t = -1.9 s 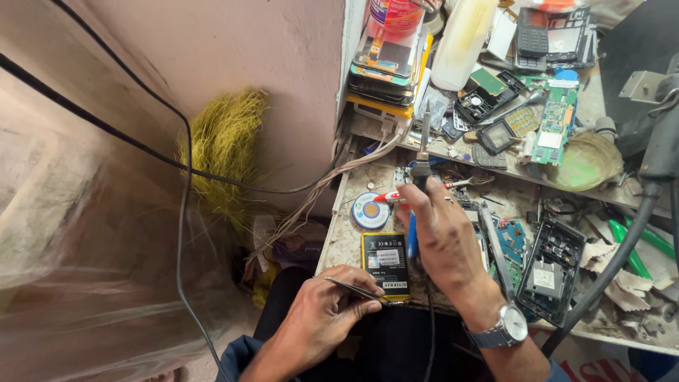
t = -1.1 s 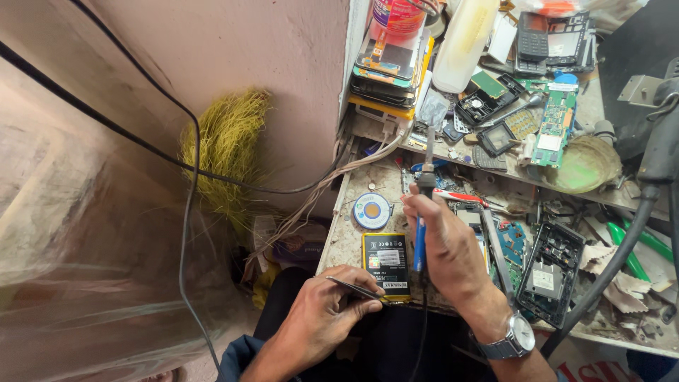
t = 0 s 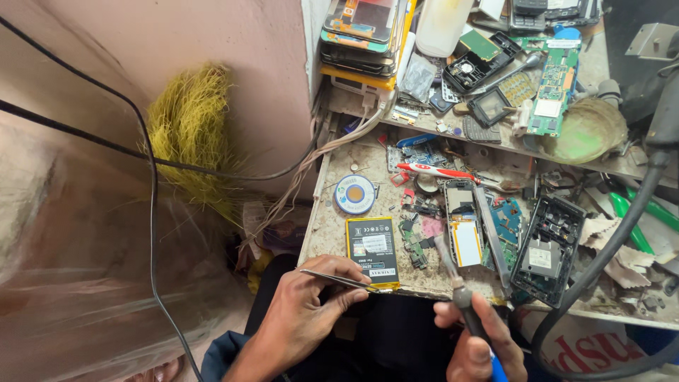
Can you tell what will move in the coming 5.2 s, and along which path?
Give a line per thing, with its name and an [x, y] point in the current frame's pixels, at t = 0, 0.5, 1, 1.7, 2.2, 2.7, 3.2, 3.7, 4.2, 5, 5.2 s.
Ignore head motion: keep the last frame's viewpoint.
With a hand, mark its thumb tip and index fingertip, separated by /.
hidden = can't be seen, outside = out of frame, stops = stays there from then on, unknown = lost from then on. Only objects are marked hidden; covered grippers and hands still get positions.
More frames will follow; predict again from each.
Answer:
blue-handled soldering iron: [468, 310] [470, 310] [421, 256] [417, 252] [416, 252] [441, 268] [473, 348] [466, 345] [461, 344] stops
right hand: [483, 346]/[484, 299] [468, 312]/[482, 296] [411, 257]/[425, 238] [404, 250]/[417, 231] [406, 250]/[419, 230] [431, 274]/[445, 256] [482, 348]/[481, 338] [470, 340]/[472, 332] [466, 340]/[469, 329] stops

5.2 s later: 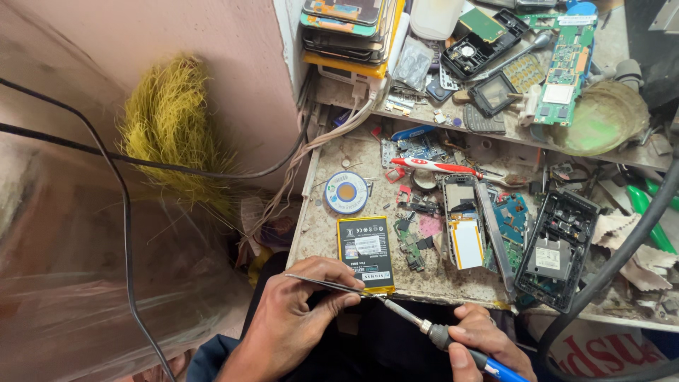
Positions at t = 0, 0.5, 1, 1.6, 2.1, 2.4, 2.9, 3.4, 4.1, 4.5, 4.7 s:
blue-handled soldering iron: [451, 343] [455, 345] [449, 347] [437, 358] [431, 356] [428, 358] [430, 358] [424, 360] [430, 359] stops
right hand: [459, 338]/[461, 327] [460, 342]/[464, 329] [452, 342]/[457, 333] [436, 362]/[456, 358] [431, 359]/[448, 358] [425, 361]/[441, 359] [430, 363]/[446, 358] [421, 367]/[435, 361] [431, 365]/[445, 355] [433, 364]/[452, 362] [434, 364]/[453, 360]

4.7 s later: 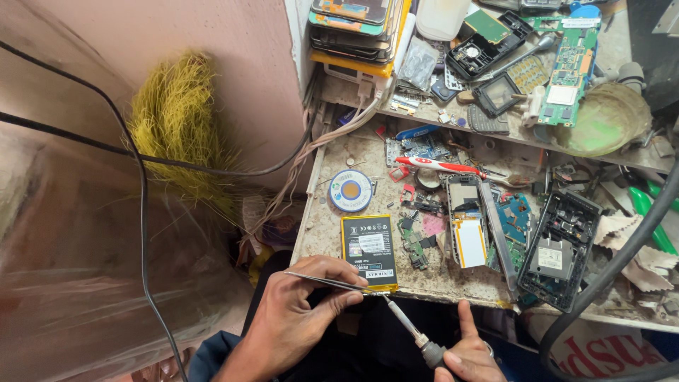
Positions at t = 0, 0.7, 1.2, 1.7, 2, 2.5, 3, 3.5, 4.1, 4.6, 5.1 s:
metal tweezers: [324, 280] [327, 284] [328, 284] [326, 283] [312, 285] [311, 294] [311, 306] [317, 307] [317, 304] [327, 299] [327, 297]
left hand: [357, 299]/[355, 283] [358, 298]/[356, 284] [359, 299]/[356, 284] [357, 297]/[354, 282] [352, 296]/[349, 284] [351, 300]/[348, 286] [351, 313]/[345, 293] [351, 310]/[346, 294] [352, 306]/[349, 290] [360, 306]/[356, 287] [359, 305]/[354, 288]
right hand: [436, 363]/[455, 359] [434, 362]/[452, 356] [431, 362]/[448, 355] [440, 365]/[460, 359] [456, 369]/[465, 360] [467, 364]/[467, 365] [455, 368]/[470, 355] [452, 360]/[469, 349] [452, 364]/[469, 350] [452, 362]/[469, 350] [442, 360]/[455, 348]

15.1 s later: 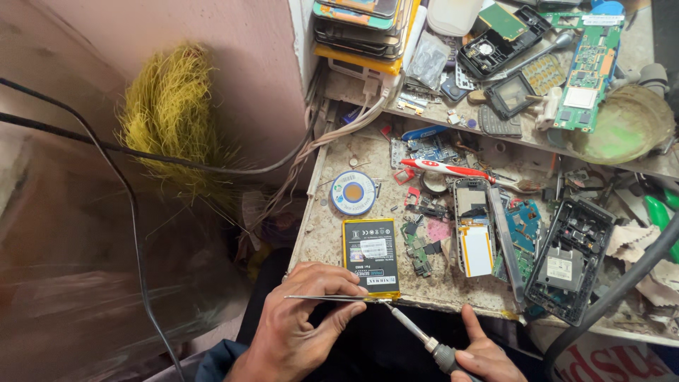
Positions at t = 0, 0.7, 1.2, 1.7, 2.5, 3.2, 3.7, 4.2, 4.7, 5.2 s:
blue-handled soldering iron: [448, 360] [447, 361] [446, 359] [444, 361] [445, 361] [448, 359] [460, 354] [432, 309] [394, 298] [407, 294]
metal tweezers: [328, 298] [327, 300] [326, 302] [324, 308] [324, 309] [324, 305] [323, 297] [321, 284] [315, 286] [314, 286]
left hand: [363, 310]/[353, 293] [362, 311]/[355, 294] [363, 311]/[354, 295] [363, 313]/[355, 296] [362, 313]/[353, 296] [361, 312]/[352, 295] [360, 302]/[352, 287] [353, 287]/[347, 270] [349, 291]/[341, 274] [349, 293]/[340, 275]
right hand: [454, 371]/[465, 353] [454, 370]/[464, 353] [452, 370]/[462, 350] [453, 370]/[461, 351] [452, 370]/[463, 352] [454, 371]/[465, 351] [461, 370]/[479, 347] [408, 317]/[412, 314] [378, 309]/[371, 297] [392, 299]/[385, 296]

